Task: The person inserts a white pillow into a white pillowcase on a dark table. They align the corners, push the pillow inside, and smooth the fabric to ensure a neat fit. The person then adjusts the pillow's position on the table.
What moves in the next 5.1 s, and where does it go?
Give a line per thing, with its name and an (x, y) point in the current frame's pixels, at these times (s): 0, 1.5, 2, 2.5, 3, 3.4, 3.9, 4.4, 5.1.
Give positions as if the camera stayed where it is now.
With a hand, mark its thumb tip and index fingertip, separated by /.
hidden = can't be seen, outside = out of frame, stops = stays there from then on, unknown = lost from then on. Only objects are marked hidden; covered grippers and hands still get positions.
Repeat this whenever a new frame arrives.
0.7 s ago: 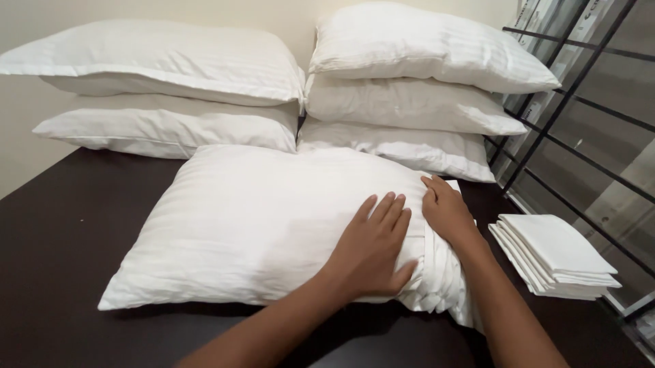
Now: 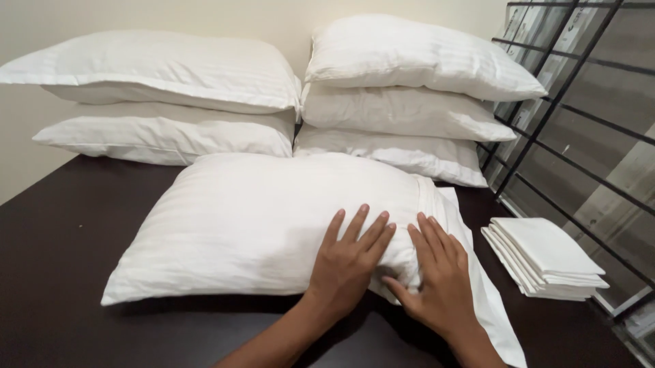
white pillow: (281, 225) (279, 222) (275, 219) (277, 219) (276, 219) (277, 220) (276, 218) (282, 229) (259, 238)
white pillowcase: (461, 245) (453, 232) (456, 232) (456, 233) (458, 237) (458, 236) (462, 240) (463, 241) (456, 261)
left hand: (374, 251)/(390, 223) (380, 253)/(386, 241) (384, 273)/(402, 240) (393, 264)/(397, 255) (401, 277)/(413, 248) (391, 265)/(395, 256) (380, 263)/(388, 258) (399, 287)/(392, 268) (402, 187)/(391, 182)
right hand: (386, 279)/(411, 225) (420, 285)/(417, 228) (416, 283)/(424, 229) (423, 286)/(422, 228) (422, 286)/(429, 230) (426, 283)/(434, 231) (431, 289)/(445, 237) (465, 268)/(457, 242) (405, 189)/(398, 184)

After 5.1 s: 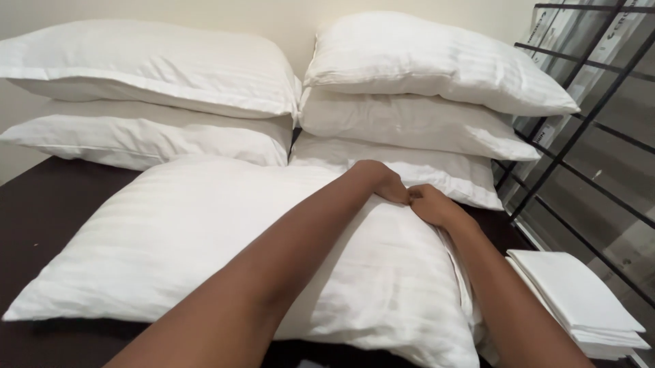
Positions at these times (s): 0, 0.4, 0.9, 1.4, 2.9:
white pillow: (251, 250) (241, 258) (220, 242) (247, 239) (99, 108)
white pillowcase: (464, 286) (452, 216) (444, 269) (465, 249) (465, 249)
left hand: (408, 203)/(396, 195) (407, 205)/(385, 196) (366, 178)/(346, 172) (220, 138)/(213, 141) outside
right hand: (411, 204)/(404, 197) (414, 218)/(411, 209) (419, 216)/(413, 210) (394, 190)/(393, 204) (289, 136)/(303, 123)

